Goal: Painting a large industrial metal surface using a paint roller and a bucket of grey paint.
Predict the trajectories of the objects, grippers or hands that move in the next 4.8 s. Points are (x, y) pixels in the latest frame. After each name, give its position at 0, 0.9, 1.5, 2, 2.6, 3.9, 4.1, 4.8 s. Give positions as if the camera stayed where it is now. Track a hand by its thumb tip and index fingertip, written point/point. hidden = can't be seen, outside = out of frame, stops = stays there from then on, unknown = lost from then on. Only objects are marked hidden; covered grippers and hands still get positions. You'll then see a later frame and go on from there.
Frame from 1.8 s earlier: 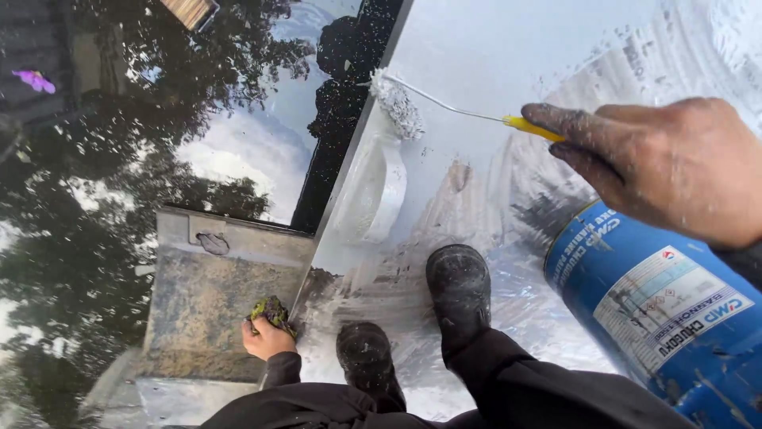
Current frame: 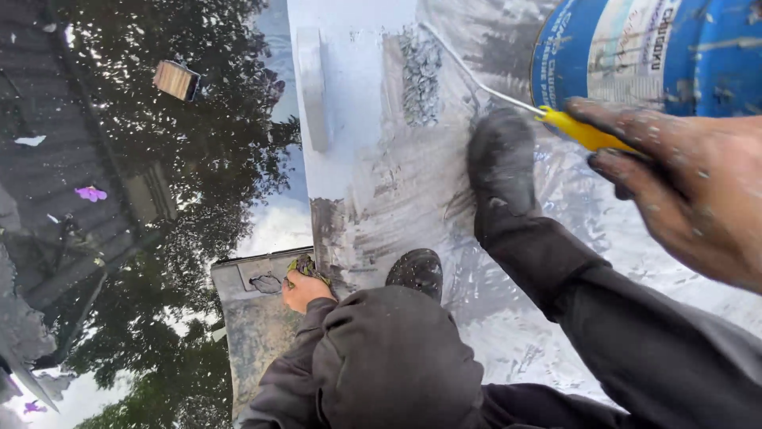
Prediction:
small paint roller with yellow handle: hidden (384, 146) (384, 163) (366, 109) (357, 107) (355, 174) (397, 185) (389, 150)

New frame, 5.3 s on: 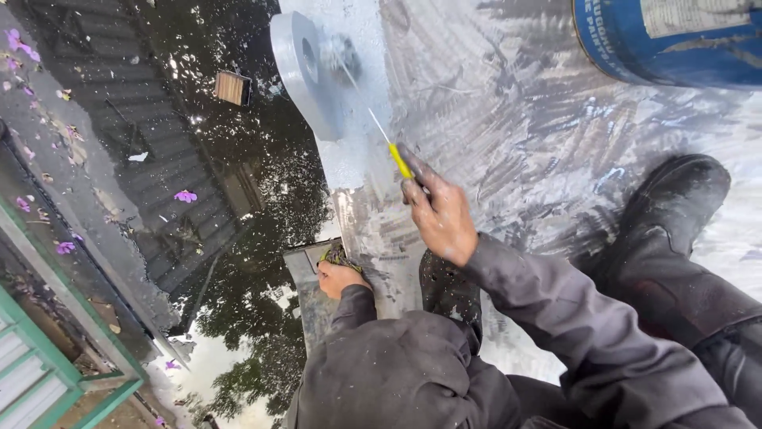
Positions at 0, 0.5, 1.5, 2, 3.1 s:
small paint roller with yellow handle: (381, 129) (441, 137) (386, 129) (386, 18) outside
right hand: (408, 186)/(404, 150) (470, 195)/(464, 156) (397, 171)/(398, 169) (388, 58)/(386, 60) outside

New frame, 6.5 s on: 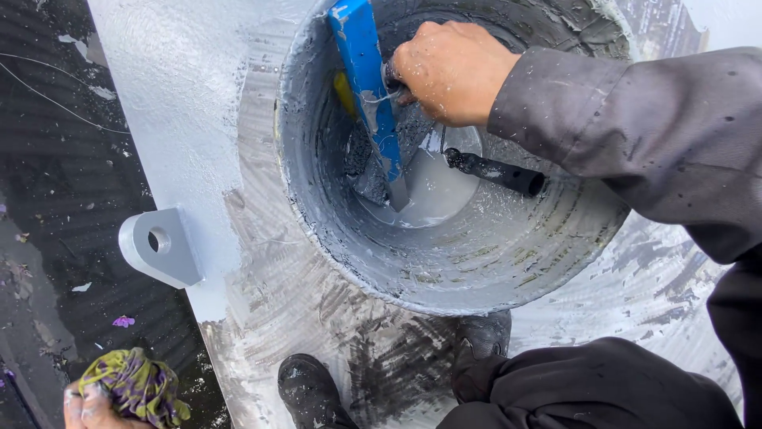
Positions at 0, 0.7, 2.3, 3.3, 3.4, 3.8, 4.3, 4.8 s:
large paint roller with black handle: (450, 155) (452, 150) (458, 168) (447, 185) (454, 192) (438, 175) (454, 201) (452, 320)
green and purple rag: (136, 385) (235, 380) hidden (245, 186) (243, 243) (397, 308) (510, 293) (424, 300)
blue paint bucket: (452, 155) (452, 155) (452, 155) (452, 155) (452, 155) (388, 141) (383, 100) (326, 124)
blue stirring stick: (370, 98) (370, 98) hidden (371, 184) stops
left hand: (93, 380)/(112, 367) (204, 363)/(211, 359) unknown
right hand: (411, 92)/(411, 80) (486, 180)/(498, 180) (498, 172)/(507, 177) (493, 201)/(494, 196) (504, 205)/(501, 195) (487, 178)/(489, 175) (511, 191)/(505, 183) (436, 164)/(434, 150)

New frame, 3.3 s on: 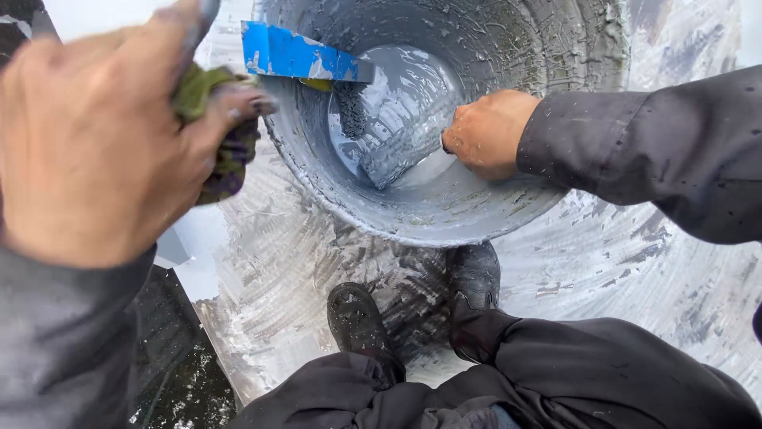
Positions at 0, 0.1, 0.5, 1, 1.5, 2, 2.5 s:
large paint roller with black handle: (429, 141) (436, 146) (419, 132) (436, 157) (442, 277) (446, 374) outside
green and purple rag: (219, 133) (223, 201) (387, 270) (496, 245) (413, 263) (414, 411) hidden
blue paint bucket: (435, 107) (435, 107) (382, 124) (381, 86) (358, 96) (337, 325) hidden
left hand: (241, 95)/(204, 42) (215, 144)/(212, 121) (401, 239)/(397, 225) (491, 212)/(488, 195) (405, 235)/(404, 221) (391, 395)/(378, 384) unknown
right hand: (475, 153)/(476, 149) (486, 155)/(483, 146) (467, 130)/(469, 127) (492, 141)/(486, 135) (416, 124)/(413, 111) (419, 233)/(403, 224) (421, 359)/(399, 353)

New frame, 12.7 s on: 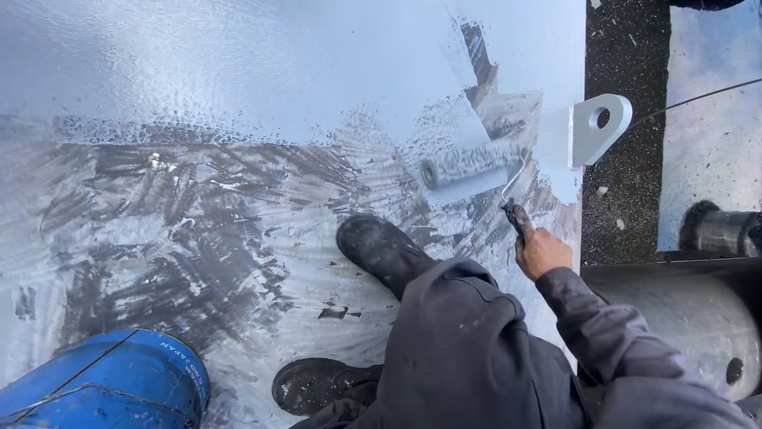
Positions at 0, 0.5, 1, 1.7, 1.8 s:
large paint roller with black handle: (502, 185) (483, 35) (521, 162) (498, 43) (497, 45)
right hand: (518, 241)/(522, 216) (489, 75)/(497, 60) (526, 219)/(537, 217) (500, 89)/(513, 59) (498, 90)/(513, 64)

